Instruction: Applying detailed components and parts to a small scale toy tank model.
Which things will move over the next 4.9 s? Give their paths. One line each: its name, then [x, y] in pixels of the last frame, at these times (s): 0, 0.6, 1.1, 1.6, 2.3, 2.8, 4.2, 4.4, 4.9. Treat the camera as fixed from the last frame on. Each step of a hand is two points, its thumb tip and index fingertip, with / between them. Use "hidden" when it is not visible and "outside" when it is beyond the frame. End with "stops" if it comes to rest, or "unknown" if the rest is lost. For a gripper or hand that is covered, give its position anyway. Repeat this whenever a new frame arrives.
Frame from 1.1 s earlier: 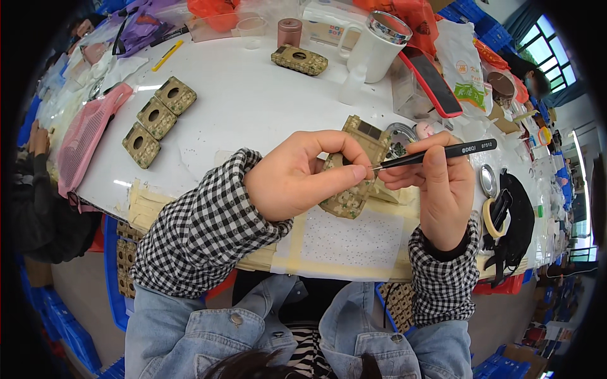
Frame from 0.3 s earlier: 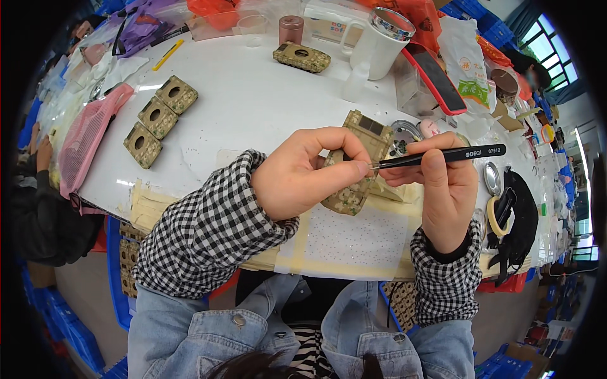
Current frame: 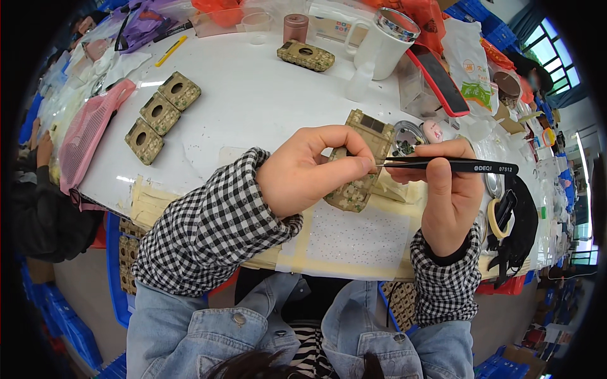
black tweezers: [450, 165] [445, 165] [446, 165] [448, 163] [447, 183] [441, 173] [440, 181] stops
left hand: [364, 165]/[364, 169] [365, 153]/[369, 154] [365, 156]/[372, 155] [367, 157]/[373, 157] [352, 152]/[371, 147] [353, 152]/[372, 151] [350, 164]/[371, 154] [349, 173]/[371, 156] [352, 176]/[370, 157]
right hand: [431, 159]/[420, 149] [445, 161]/[422, 147] [440, 158]/[425, 149] [442, 155]/[424, 148] [430, 183]/[414, 166] [418, 171]/[404, 165] [406, 184]/[397, 168] [405, 184]/[397, 169] [401, 187]/[395, 173]

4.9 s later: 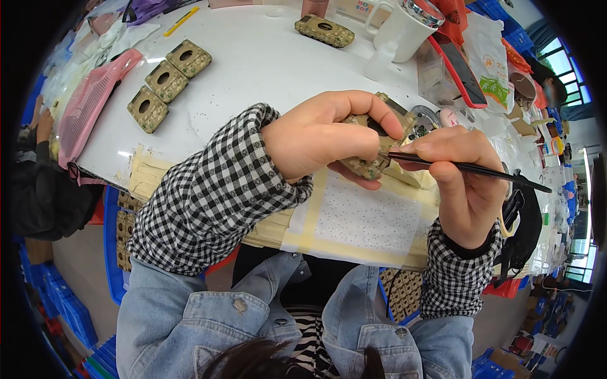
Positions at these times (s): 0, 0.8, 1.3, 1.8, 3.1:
right hand: [430, 167]/[423, 152] [441, 163]/[430, 150] [433, 174]/[431, 152] [427, 181]/[427, 156] [429, 175]/[423, 157]

